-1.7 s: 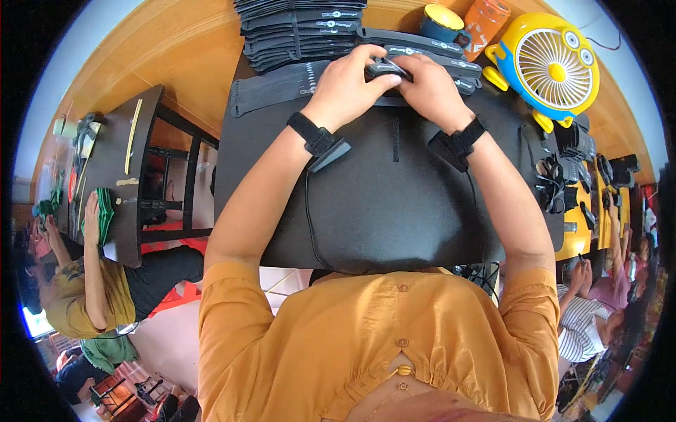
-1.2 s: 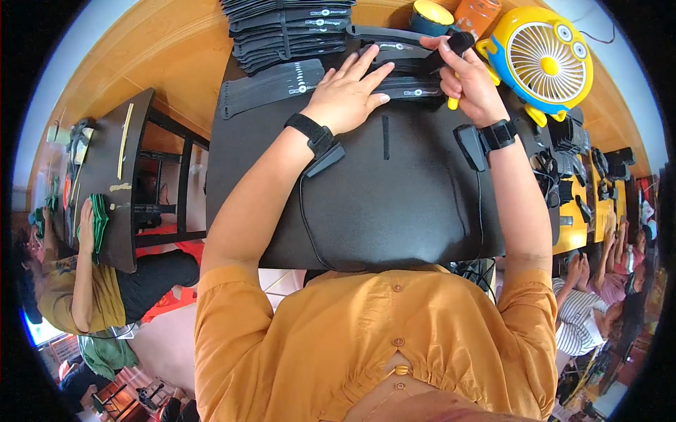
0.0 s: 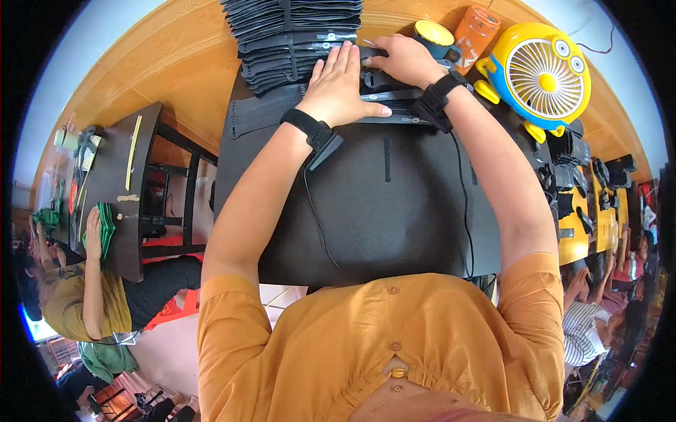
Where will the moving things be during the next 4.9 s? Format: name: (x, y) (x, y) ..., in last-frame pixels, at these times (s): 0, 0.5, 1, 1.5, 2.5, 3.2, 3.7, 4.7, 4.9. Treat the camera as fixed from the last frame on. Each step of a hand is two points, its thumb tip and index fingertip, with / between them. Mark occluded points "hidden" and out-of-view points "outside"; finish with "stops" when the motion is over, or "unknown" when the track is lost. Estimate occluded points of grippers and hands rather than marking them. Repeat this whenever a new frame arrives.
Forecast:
yellow-handled pick tool: hidden (407, 44) (455, 69) (593, 119) (451, 152) (438, 178) (426, 171) stops
bundle of black velcro straps: hidden (392, 39) (460, 30) (566, 96) (399, 207) (385, 83) (372, 92) (396, 109) (393, 109)
left hand: (383, 110)/(352, 45) (413, 104)/(390, 51) (423, 117)/(397, 68) (420, 107)/(397, 58) (414, 146)/(434, 167) (398, 139)/(411, 131) (395, 138)/(413, 130) (395, 137)/(419, 141) (399, 143)/(419, 144)
right hand: (370, 60)/(374, 46) (389, 47)/(395, 39) (449, 29)/(442, 38) (607, 103)/(588, 85) (443, 150)/(442, 128) (420, 153)/(415, 150) (429, 178)/(424, 180) (433, 182)/(430, 171) (436, 183)/(432, 174)

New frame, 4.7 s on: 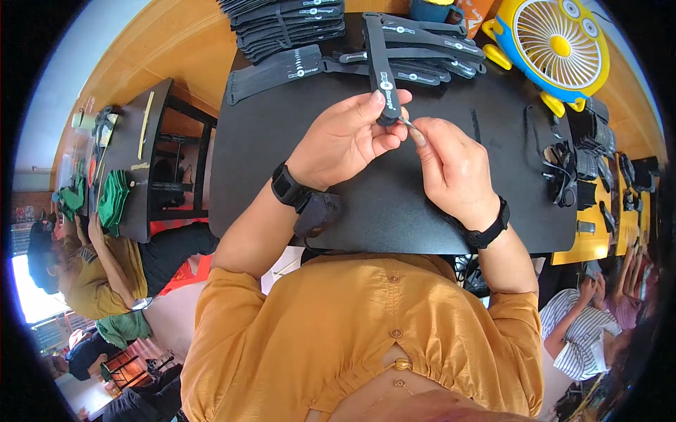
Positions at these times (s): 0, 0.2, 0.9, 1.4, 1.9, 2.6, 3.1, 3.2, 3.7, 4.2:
yellow-handled pick tool: (414, 129) (415, 130) (415, 132) hidden hidden (469, 211) (449, 188) (460, 187) (575, 188) (506, 210)
bundle of black velcro straps: (379, 65) (375, 66) (375, 76) (414, 109) (404, 165) (402, 152) (407, 173) (410, 168) (322, 172) (364, 151)
black velcro strap with logo: hidden hidden hidden hidden hidden hidden (415, 184) (421, 179) (547, 126) (429, 199)
left hand: (373, 91)/(406, 98) (375, 96)/(404, 100) (380, 102)/(409, 111) (424, 136)/(435, 171) (421, 194)/(405, 216) (422, 212)/(408, 225) (413, 204)/(424, 176) (418, 202)/(427, 180) (330, 197)/(332, 195) (378, 182)/(389, 173)
right hand: (420, 141)/(416, 129) (425, 143)/(418, 132) (419, 147)/(414, 143) (458, 183)/(441, 153) (439, 217)/(433, 191) (442, 203)/(435, 179) (424, 179)/(418, 179) (439, 169)/(432, 172) (594, 166)/(586, 157) (512, 183)/(492, 171)

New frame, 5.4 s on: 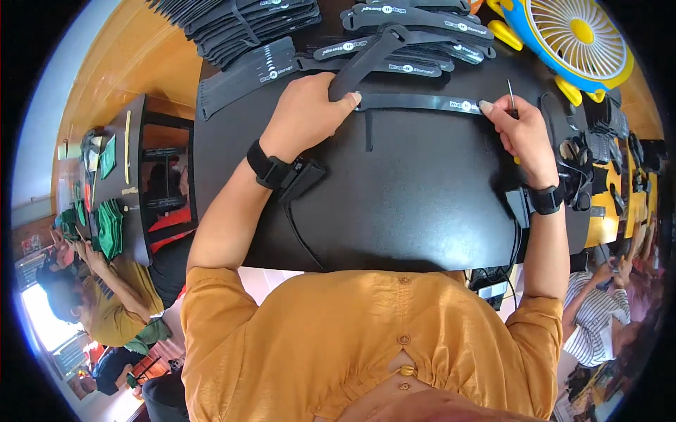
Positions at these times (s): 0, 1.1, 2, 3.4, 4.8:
yellow-handled pick tool: (514, 114) (501, 104) (410, 125) (480, 237) (462, 268)
bundle of black velcro straps: (359, 68) (360, 70) (389, 109) (449, 222) (436, 198)
left hand: (358, 95)/(336, 98) (359, 98)/(338, 100) (377, 131)/(370, 91) (403, 272)/(431, 259) (435, 231)/(463, 223)
right hand: (486, 107)/(491, 117) (486, 102)/(488, 112) (419, 134)/(421, 105) (483, 192)/(447, 182) (464, 278)/(466, 276)

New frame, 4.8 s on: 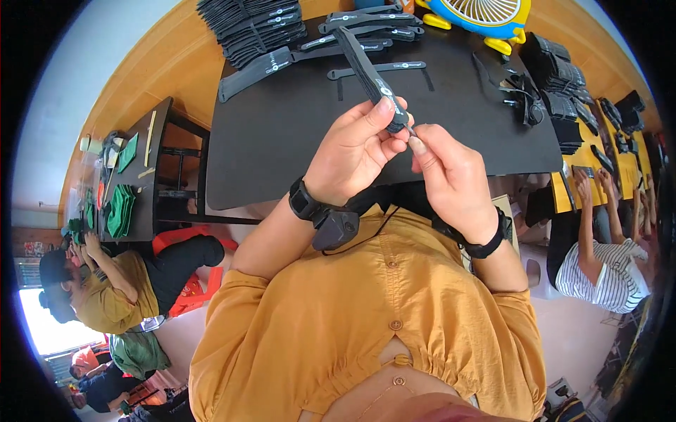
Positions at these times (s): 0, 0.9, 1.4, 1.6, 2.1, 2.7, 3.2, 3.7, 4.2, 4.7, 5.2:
yellow-handled pick tool: (413, 134) hidden hidden hidden (418, 171) (440, 143) (432, 163) (441, 150) (450, 140) (437, 139) (422, 157)
bundle of black velcro straps: (369, 76) (363, 80) (364, 84) (357, 85) (355, 97) (366, 105) (358, 113) (369, 124) (379, 112) (378, 111) (374, 114)
left hand: (375, 97)/(401, 101) (390, 101)/(406, 114) (405, 132)/(395, 150) (394, 128)/(387, 154) (385, 130)/(365, 166) (387, 150)/(371, 178) (368, 147)/(360, 177) (369, 152)/(350, 185) (394, 180)/(369, 201) (386, 162)/(405, 118) (381, 155)/(393, 133)
right hand: (421, 146)/(420, 140) (414, 144)/(403, 111) (411, 152)/(401, 124) (409, 157)/(400, 125) (409, 157)/(395, 129) (408, 129)/(399, 124) (384, 168)/(388, 138) (388, 168)/(385, 149) (409, 124)/(410, 123) (424, 118)/(410, 124) (417, 120)/(403, 127)

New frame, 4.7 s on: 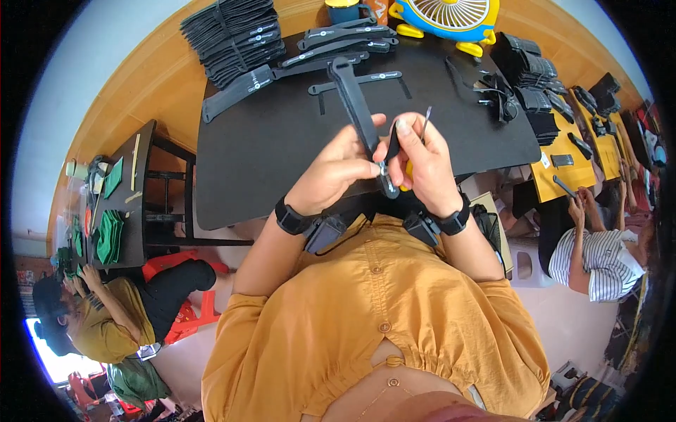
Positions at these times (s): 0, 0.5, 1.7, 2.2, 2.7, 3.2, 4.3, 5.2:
yellow-handled pick tool: (419, 142) (406, 161) (418, 168) (427, 117) (431, 85) (432, 79) (432, 80) (438, 56)
bundle of black velcro straps: (361, 121) (358, 124) (288, 145) (350, 137) (304, 82) (317, 83) (317, 87) (280, 66)
black velcro strap with logo: (393, 146) (383, 147) (350, 195) (360, 152) (352, 98) (355, 92) (360, 91) (357, 82)
left hand: (373, 169)/(388, 125) (367, 163)/(377, 141) (312, 158)/(325, 145) (344, 164)/(344, 161) (310, 105)/(308, 112) (316, 102)/(307, 110) (317, 104)/(306, 110) (299, 84)/(297, 93)
right hand: (406, 124)/(392, 130) (399, 126)/(386, 135) (396, 146)/(388, 148) (384, 134)/(383, 135) (406, 85)/(403, 89) (410, 86)/(415, 90) (408, 84)/(416, 91) (431, 55)/(412, 89)

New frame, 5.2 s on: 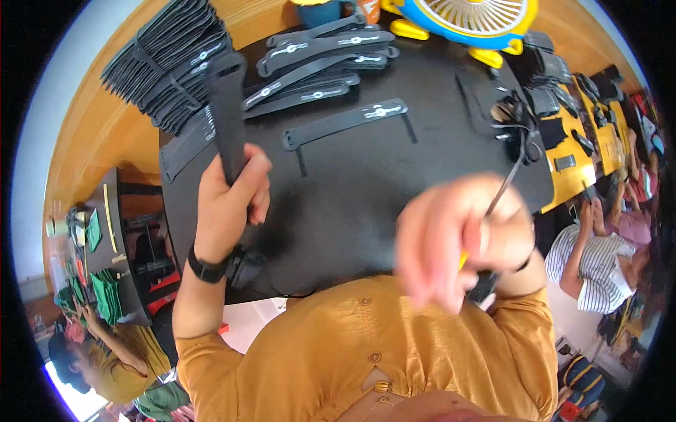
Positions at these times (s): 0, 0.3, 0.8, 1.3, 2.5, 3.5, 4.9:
yellow-handled pick tool: (486, 218) (447, 383) (446, 352) (421, 331) (387, 269) (367, 256) (364, 256)
bundle of black velcro straps: (231, 132) (194, 403) outside outside (302, 176) (307, 195) (288, 206)
left hand: (262, 159)/(263, 165) (265, 415)/(272, 391) outside outside (349, 247)/(358, 206) (301, 218)/(337, 205) (313, 230)/(334, 215)
right hand: (478, 231)/(434, 274) outside (448, 356)/(430, 377) (406, 330)/(393, 348) (368, 245)/(355, 254) (374, 261)/(370, 254) (372, 254)/(346, 240)

